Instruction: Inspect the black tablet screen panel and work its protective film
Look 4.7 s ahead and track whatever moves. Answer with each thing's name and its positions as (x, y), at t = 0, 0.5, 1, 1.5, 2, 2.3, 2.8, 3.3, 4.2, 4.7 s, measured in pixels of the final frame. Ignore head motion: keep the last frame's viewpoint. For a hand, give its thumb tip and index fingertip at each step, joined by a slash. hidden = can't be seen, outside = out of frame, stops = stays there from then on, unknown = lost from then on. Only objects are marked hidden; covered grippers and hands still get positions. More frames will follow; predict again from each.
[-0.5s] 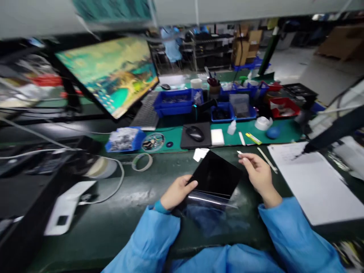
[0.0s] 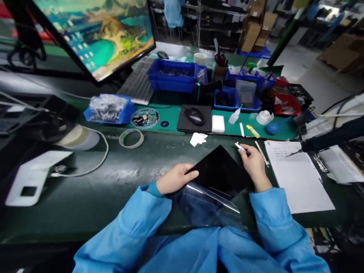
black tablet screen panel with clear film: (215, 180) (226, 186) (227, 189) (221, 185) (206, 190) (207, 186) (206, 188) stops
tweezers with white wipe tip: (242, 149) (228, 154) (228, 155) (233, 152) stops
small squeeze bottle with blue nozzle: (234, 117) (234, 117) (234, 117) (234, 117) (234, 117) (241, 123) (246, 142) (250, 146) stops
left hand: (202, 173)/(197, 178) (209, 183)/(205, 186) (207, 185)/(196, 190) (204, 183)/(198, 187) (200, 183)/(191, 185) (200, 183)/(190, 183) (197, 183)/(189, 186) stops
right hand: (238, 148)/(236, 145) (227, 157)/(224, 152) (226, 157)/(225, 153) (228, 151)/(227, 149) (233, 121)/(237, 114) (234, 124)/(236, 124) (240, 143)/(239, 139) (241, 144)/(241, 142) stops

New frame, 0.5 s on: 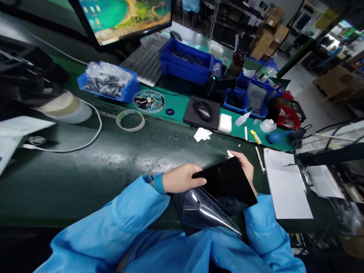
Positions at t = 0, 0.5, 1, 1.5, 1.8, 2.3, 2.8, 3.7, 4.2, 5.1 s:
black tablet screen panel with clear film: (223, 186) (224, 189) (218, 184) (202, 187) (204, 183) (202, 185) (202, 189) (202, 189) (203, 188) (201, 187)
small squeeze bottle with blue nozzle: (242, 120) (242, 120) (242, 120) (241, 119) (247, 126) (250, 147) (254, 151) stops
left hand: (208, 181)/(201, 183) (205, 183)/(192, 185) (204, 180)/(194, 183) (198, 179)/(187, 180) (199, 180)/(186, 178) (195, 179)/(185, 181) (194, 179)/(185, 181) (194, 179)/(186, 182) (194, 179)/(185, 181) (193, 178)/(183, 180)
right hand: (228, 158)/(225, 153) (228, 158)/(226, 153) (230, 152)/(227, 150) (237, 123)/(243, 117) (239, 126)/(240, 126) (243, 146)/(241, 142) (245, 147)/(243, 145) (247, 147)/(241, 148) (248, 148)/(241, 147) (244, 147)/(239, 147)

